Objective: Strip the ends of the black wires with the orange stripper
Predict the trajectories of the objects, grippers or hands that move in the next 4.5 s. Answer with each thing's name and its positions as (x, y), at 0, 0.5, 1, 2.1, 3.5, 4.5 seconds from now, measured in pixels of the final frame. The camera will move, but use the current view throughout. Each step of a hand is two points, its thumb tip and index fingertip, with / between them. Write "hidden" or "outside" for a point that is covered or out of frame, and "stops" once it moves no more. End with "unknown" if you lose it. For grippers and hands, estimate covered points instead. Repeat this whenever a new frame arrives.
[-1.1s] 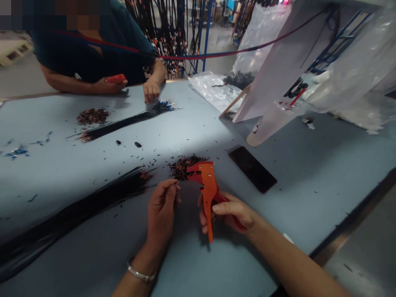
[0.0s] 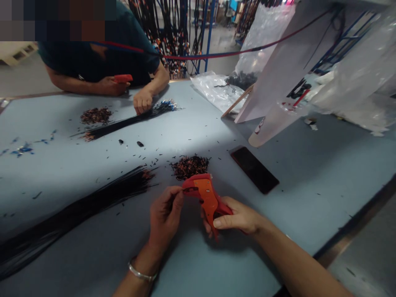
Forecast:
orange and red wire stripper: (209, 199) (209, 198) (209, 199) (208, 195) (209, 192) (197, 203)
left hand: (181, 193)/(186, 194) (182, 194)/(187, 194) (181, 192)/(186, 193) (182, 190)/(186, 194) (179, 187)/(180, 193) (193, 200)/(192, 197)
right hand: (214, 226)/(204, 219) (211, 222)/(207, 221) (207, 220)/(211, 223) (205, 212)/(213, 222) (208, 214)/(204, 214) (208, 209)/(201, 190)

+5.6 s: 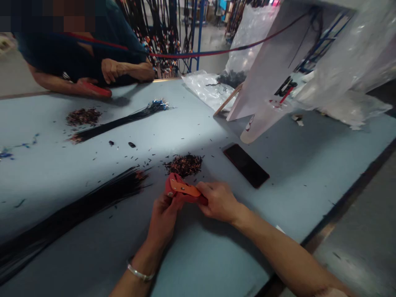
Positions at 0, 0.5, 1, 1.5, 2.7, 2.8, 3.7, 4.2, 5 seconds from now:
orange and red wire stripper: (187, 191) (209, 171) (196, 201) (201, 193) (205, 197) (205, 197) (205, 196) stops
thin black wire: hidden (166, 182) (156, 180) (176, 183) (177, 190) stops
left hand: (184, 192)/(181, 201) (165, 184)/(169, 184) (155, 183)/(161, 183) (175, 187)/(178, 186) (177, 191)/(181, 191) (177, 191)/(182, 192) (176, 191)/(180, 193) stops
right hand: (196, 198)/(196, 193) (205, 189)/(203, 185) (200, 210)/(189, 214) (205, 215)/(193, 210) (212, 225)/(200, 215) (213, 225)/(201, 215) (205, 220)/(205, 216) (204, 220)/(206, 219) (198, 215)/(209, 221)

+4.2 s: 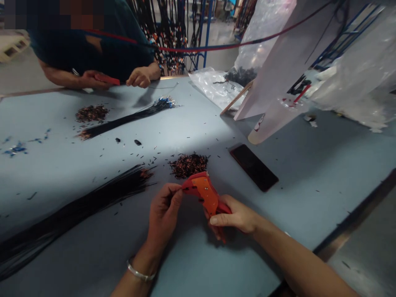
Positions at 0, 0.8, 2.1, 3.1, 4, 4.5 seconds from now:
orange and red wire stripper: (210, 197) (207, 196) (210, 190) (195, 197) (190, 191) (211, 171)
thin black wire: (181, 189) (180, 188) (184, 186) hidden hidden (177, 182)
left hand: (181, 190)/(184, 192) (179, 188)/(183, 192) (182, 188)/(183, 193) (192, 198)/(188, 204) (189, 194)/(188, 199) (178, 185)/(179, 186)
right hand: (209, 223)/(211, 221) (203, 217)/(214, 223) (211, 215)/(207, 211) (205, 204)/(199, 188) (201, 197)/(200, 191) (208, 193)/(204, 187)

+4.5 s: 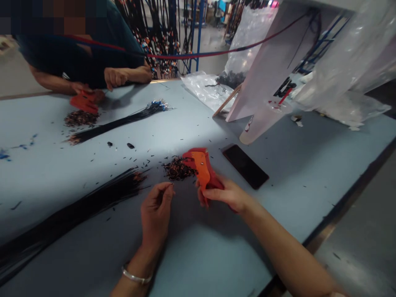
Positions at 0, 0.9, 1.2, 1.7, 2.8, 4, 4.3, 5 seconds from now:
orange and red wire stripper: (204, 172) (203, 193) (203, 196) (204, 192) (204, 194) (204, 198) stops
left hand: (172, 187)/(173, 188) (174, 188)/(175, 186) (176, 190)/(178, 187) (177, 189)/(178, 181) (172, 188)/(175, 188) (172, 190)/(175, 190) stops
right hand: (201, 194)/(198, 187) (208, 219)/(198, 212) (207, 223)/(198, 215) (208, 217)/(199, 213) (210, 220)/(199, 213) (212, 226)/(200, 217) (213, 227)/(200, 217) (209, 223)/(201, 218)

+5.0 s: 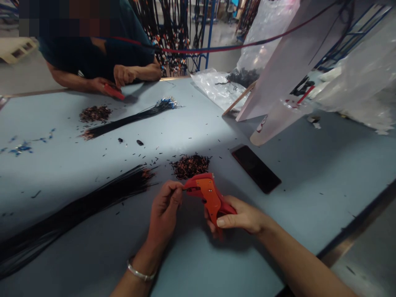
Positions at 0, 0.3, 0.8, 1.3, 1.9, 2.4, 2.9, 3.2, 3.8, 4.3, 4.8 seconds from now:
right hand: (218, 226)/(208, 219) (215, 221)/(211, 218) (212, 220)/(214, 219) (208, 212)/(215, 218) (206, 215)/(219, 222) (207, 217)/(218, 224) (209, 217)/(212, 220) (207, 213)/(215, 220) (203, 217)/(218, 223) (210, 217)/(209, 220) (210, 218)/(207, 218)

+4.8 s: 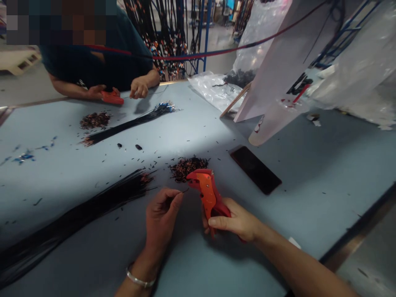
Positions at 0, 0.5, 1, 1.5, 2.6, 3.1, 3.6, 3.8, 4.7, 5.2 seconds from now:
orange and red wire stripper: (209, 196) (209, 200) (212, 199) (213, 199) (211, 200) (210, 201) (210, 199) (220, 186) (211, 195) (196, 211)
left hand: (181, 194)/(181, 198) (177, 192)/(179, 193) (180, 193)/(183, 195) (182, 194)/(186, 194) (182, 194)/(186, 197) (180, 194)/(184, 196) (178, 192)/(182, 193) (174, 189)/(177, 191) (184, 194)/(186, 196) (192, 202)/(190, 200)
right hand: (207, 222)/(206, 221) (212, 226)/(204, 221) (216, 225)/(209, 219) (218, 225)/(212, 218) (210, 224)/(214, 223) (206, 222)/(217, 227) (206, 218)/(218, 223) (214, 209)/(217, 212) (211, 213)/(208, 200) (206, 213)/(199, 193)

